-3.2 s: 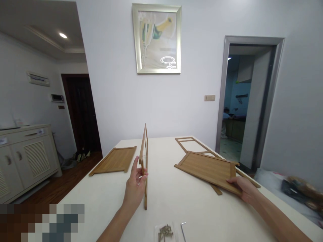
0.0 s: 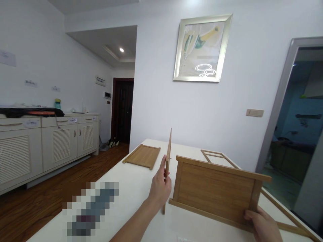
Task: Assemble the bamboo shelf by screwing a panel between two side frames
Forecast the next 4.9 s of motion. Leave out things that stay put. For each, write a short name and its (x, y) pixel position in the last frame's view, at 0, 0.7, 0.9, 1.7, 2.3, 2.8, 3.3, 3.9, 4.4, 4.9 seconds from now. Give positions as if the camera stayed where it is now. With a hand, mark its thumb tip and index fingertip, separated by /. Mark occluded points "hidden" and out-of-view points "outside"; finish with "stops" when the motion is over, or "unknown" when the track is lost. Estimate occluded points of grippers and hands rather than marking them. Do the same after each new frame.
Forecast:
right hand: (245, 211)/(248, 211) (242, 205)/(244, 205) (243, 206)/(244, 205) (245, 207)/(247, 206) stops

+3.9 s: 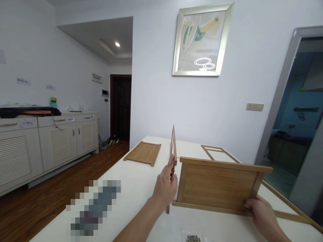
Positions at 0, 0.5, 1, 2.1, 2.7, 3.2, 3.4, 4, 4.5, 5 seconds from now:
left hand: (173, 173)/(171, 154) (173, 174)/(171, 155) (173, 174)/(171, 155) (174, 174)/(171, 155) (174, 175)/(172, 156) (172, 172)/(170, 154) (171, 170)/(171, 154) (171, 155)/(173, 155) stops

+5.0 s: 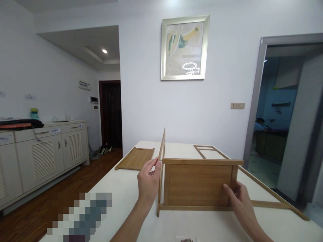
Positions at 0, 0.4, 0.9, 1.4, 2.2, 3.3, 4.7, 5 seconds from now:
bamboo shelf panel: (200, 185) (200, 184) (201, 185) (199, 184) (208, 187) (209, 184) (206, 183) (206, 183)
left hand: (159, 161)/(159, 157) (160, 161)/(159, 157) (160, 161)/(160, 157) (159, 160)/(159, 157) (163, 164)/(166, 161) (168, 156)/(170, 158) (168, 156)/(166, 157) (167, 156)/(165, 165)
right hand: (225, 184)/(231, 179) (228, 178)/(234, 177) (239, 172)/(241, 171) (194, 159)/(193, 146) (178, 167)/(166, 160) (178, 160)/(169, 156) (172, 164)/(168, 158) (172, 166)/(167, 157)

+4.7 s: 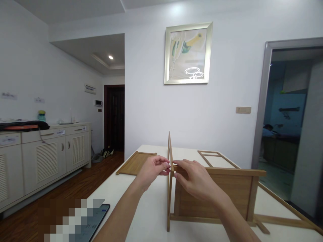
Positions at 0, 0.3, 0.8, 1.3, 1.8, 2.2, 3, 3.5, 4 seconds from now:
bamboo side frame: (170, 173) (170, 173) (169, 173) (169, 173) (170, 173) (169, 173) (169, 173) (169, 172) (166, 161)
bamboo shelf panel: (215, 195) (215, 195) (214, 194) (214, 194) (214, 194) (214, 194) (213, 193) (212, 194) (207, 193)
left hand: (172, 162)/(170, 164) (171, 162)/(168, 172) (170, 167)/(169, 169) (168, 162)/(167, 170) (169, 166)/(169, 169) (167, 163)/(168, 167) (166, 167)/(168, 169) (167, 161)/(167, 171) (166, 162)/(168, 173)
right hand: (177, 172)/(172, 165) (177, 174)/(171, 164) (181, 166)/(172, 161) (180, 167)/(172, 164) (175, 171)/(171, 164) (177, 171)/(171, 164) (178, 170)/(171, 164) (178, 170)/(171, 164) (178, 167)/(171, 162)

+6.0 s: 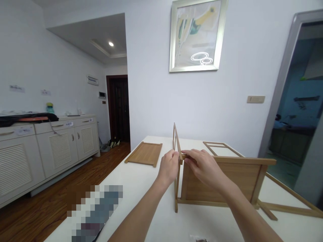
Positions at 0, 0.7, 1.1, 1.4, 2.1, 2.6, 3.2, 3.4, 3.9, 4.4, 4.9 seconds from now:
right hand: (188, 156)/(180, 153) (189, 157)/(181, 151) (190, 156)/(180, 151) (189, 157)/(182, 153) (189, 157)/(181, 151) (185, 161)/(181, 159) (183, 164)/(180, 154) (183, 164)/(180, 154) (183, 165)/(180, 155) (178, 160)/(176, 149) (193, 168)/(186, 153)

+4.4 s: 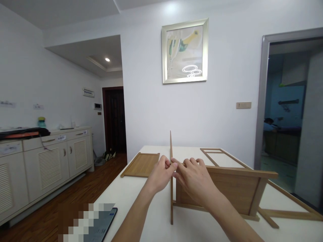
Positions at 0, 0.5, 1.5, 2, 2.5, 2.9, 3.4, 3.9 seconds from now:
bamboo shelf panel: (219, 190) (221, 191) (214, 188) (211, 189) (211, 188) (205, 185) (201, 187) (204, 187)
left hand: (176, 162)/(171, 166) (177, 173)/(171, 171) (185, 199)/(183, 194) (186, 202)/(184, 196) (186, 201)/(184, 195) (183, 196)/(180, 194) (173, 185)/(176, 187) (173, 185)/(175, 194)
right hand: (175, 171)/(173, 159) (190, 179)/(182, 164) (208, 216)/(201, 218) (206, 216)/(203, 220) (209, 213)/(207, 216) (234, 187)/(240, 185) (238, 187)/(238, 193) (242, 189)/(242, 195)

